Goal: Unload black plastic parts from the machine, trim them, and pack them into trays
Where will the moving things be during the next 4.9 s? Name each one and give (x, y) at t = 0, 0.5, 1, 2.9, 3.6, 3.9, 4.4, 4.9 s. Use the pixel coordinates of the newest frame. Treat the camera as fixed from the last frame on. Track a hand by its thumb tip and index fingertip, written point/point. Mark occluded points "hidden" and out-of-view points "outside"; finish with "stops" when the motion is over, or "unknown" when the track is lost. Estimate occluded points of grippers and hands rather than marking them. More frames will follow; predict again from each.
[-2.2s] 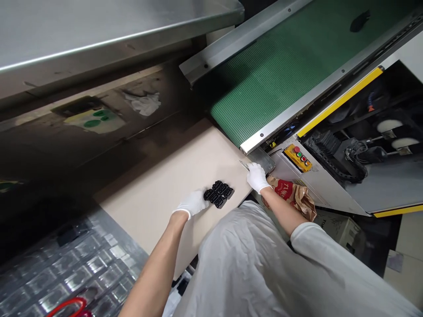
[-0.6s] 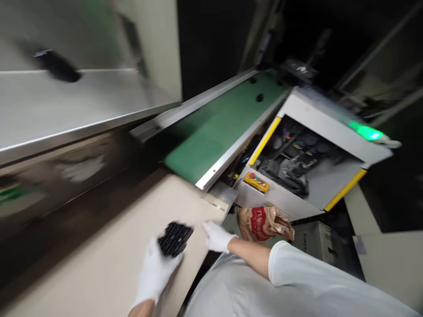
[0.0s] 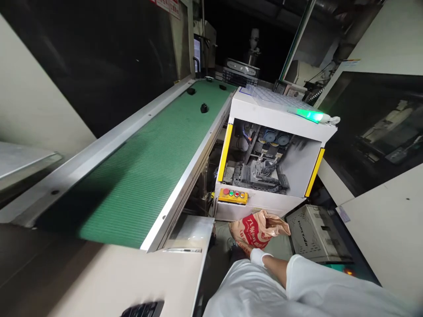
black plastic part: hidden hidden (259, 145) (190, 267) outside outside stops
black plastic part: hidden hidden (274, 150) (232, 201) outside stops
black plastic part: hidden hidden hidden hidden hidden outside outside (236, 189)
black plastic part: hidden hidden hidden hidden hidden (153, 308) (185, 275) (254, 175)

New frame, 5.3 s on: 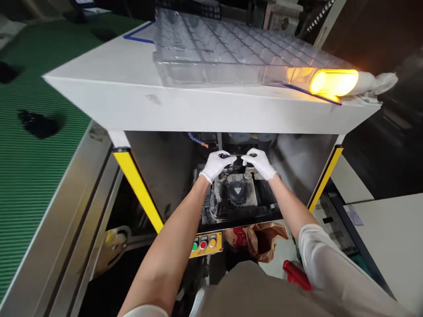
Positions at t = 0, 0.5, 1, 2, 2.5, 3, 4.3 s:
left hand: (239, 155)/(231, 158) (234, 163)/(229, 165) (236, 158)/(232, 164) outside unknown
right hand: (242, 154)/(248, 159) (243, 160)/(248, 163) (232, 159)/(241, 164) (210, 268)/(205, 244) (163, 283)/(174, 271) unknown

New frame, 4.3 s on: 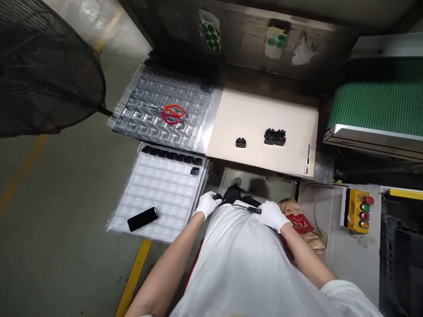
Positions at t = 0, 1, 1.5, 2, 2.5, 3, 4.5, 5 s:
black plastic part: (217, 197) (202, 162) (199, 121) (197, 87) stops
black plastic part: (241, 143) (241, 143) (241, 143) (245, 145) (228, 183) (210, 209) (188, 171) (186, 170)
black air gun with hose: (253, 210) hidden hidden (253, 189) (266, 208) (253, 204) (251, 206) (302, 195)
left hand: (221, 195)/(219, 196) (200, 162)/(201, 164) unknown

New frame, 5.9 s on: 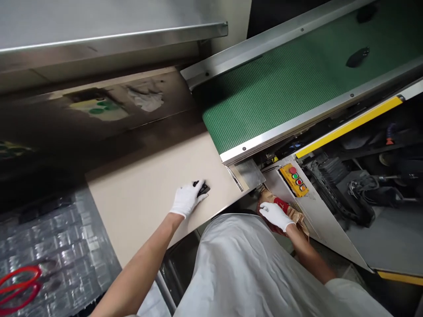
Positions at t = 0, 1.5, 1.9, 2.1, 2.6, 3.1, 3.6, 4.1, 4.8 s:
black plastic part: (366, 13) (371, 16) (367, 16) (341, 30) (191, 195) (15, 312) (129, 248) (140, 217) (166, 209)
black plastic part: (358, 57) (361, 52) (378, 42) (397, 32) (235, 179) (50, 277) (155, 228) (165, 199) (193, 191)
left hand: (207, 193)/(204, 181) (364, 25)/(377, 0) (364, 26)/(371, 17) (344, 39)/(328, 42) (185, 189)/(199, 189) (80, 274)/(63, 260) (151, 241)/(146, 227) (155, 215)/(155, 204) (173, 211)/(173, 197)
right hand: (257, 210)/(258, 207) (358, 48)/(356, 58) (374, 32)/(364, 41) (409, 15)/(390, 22) (232, 162)/(227, 188) (65, 297)/(54, 249) (147, 247)/(153, 216) (157, 217)/(162, 191) (195, 185)/(194, 186)

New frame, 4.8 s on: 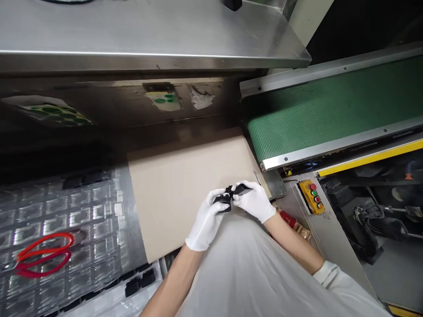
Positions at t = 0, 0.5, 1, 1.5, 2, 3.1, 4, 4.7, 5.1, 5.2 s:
black plastic part: (222, 202) (216, 205) (214, 203) (218, 199) (221, 204) (216, 202) (212, 210) (212, 217) (210, 224) (209, 223)
black plastic part: (242, 189) (243, 197) (240, 197) (244, 195) (238, 204) (240, 206) (242, 205) (244, 209) (242, 214) (241, 213)
left hand: (228, 204)/(225, 191) (231, 210)/(213, 190) (228, 207)/(211, 187) (231, 205)/(214, 184) (224, 209)/(222, 184) (216, 202)/(217, 192) (228, 218)/(200, 187) (225, 219)/(201, 191) (226, 226)/(199, 195) (224, 224)/(197, 194)
right hand: (245, 185)/(240, 185) (233, 206)/(242, 183) (229, 206)/(239, 184) (234, 204)/(242, 184) (241, 205)/(226, 180) (237, 215)/(240, 181) (236, 211)/(244, 178) (235, 218)/(246, 182) (234, 224)/(247, 186) (236, 220)/(245, 184)

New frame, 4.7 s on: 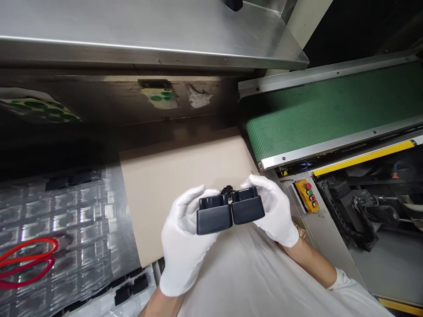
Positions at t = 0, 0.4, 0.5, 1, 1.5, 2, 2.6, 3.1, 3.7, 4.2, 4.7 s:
black plastic part: (213, 216) (212, 222) (211, 222) (217, 217) (209, 220) (203, 216) (210, 204) (209, 217) (199, 219) (229, 208) (255, 217)
black plastic part: (247, 206) (246, 211) (245, 210) (231, 212) (250, 190) (227, 174) (225, 184) stops
thin metal trimming knife: (253, 177) (253, 177) (253, 177) (253, 177) (253, 177) (253, 177) (253, 174) (234, 205) (197, 216) hidden hidden
left hand: (227, 218)/(202, 189) (228, 225)/(200, 193) (225, 223)/(199, 192) (222, 213)/(203, 185) (213, 204)/(231, 211) (216, 222)/(217, 214) (227, 213)/(221, 198) (224, 217)/(215, 205) (206, 216)/(207, 209) (232, 211)/(232, 206) (248, 219)/(252, 219)
right hand: (237, 216)/(249, 179) (237, 222)/(250, 183) (238, 218)/(249, 181) (239, 211)/(218, 185) (253, 197)/(246, 184) (226, 176)/(223, 170) (252, 179)/(255, 178) (240, 208)/(236, 203) (215, 228)/(209, 229) (233, 210)/(235, 217) (256, 217)/(255, 229)

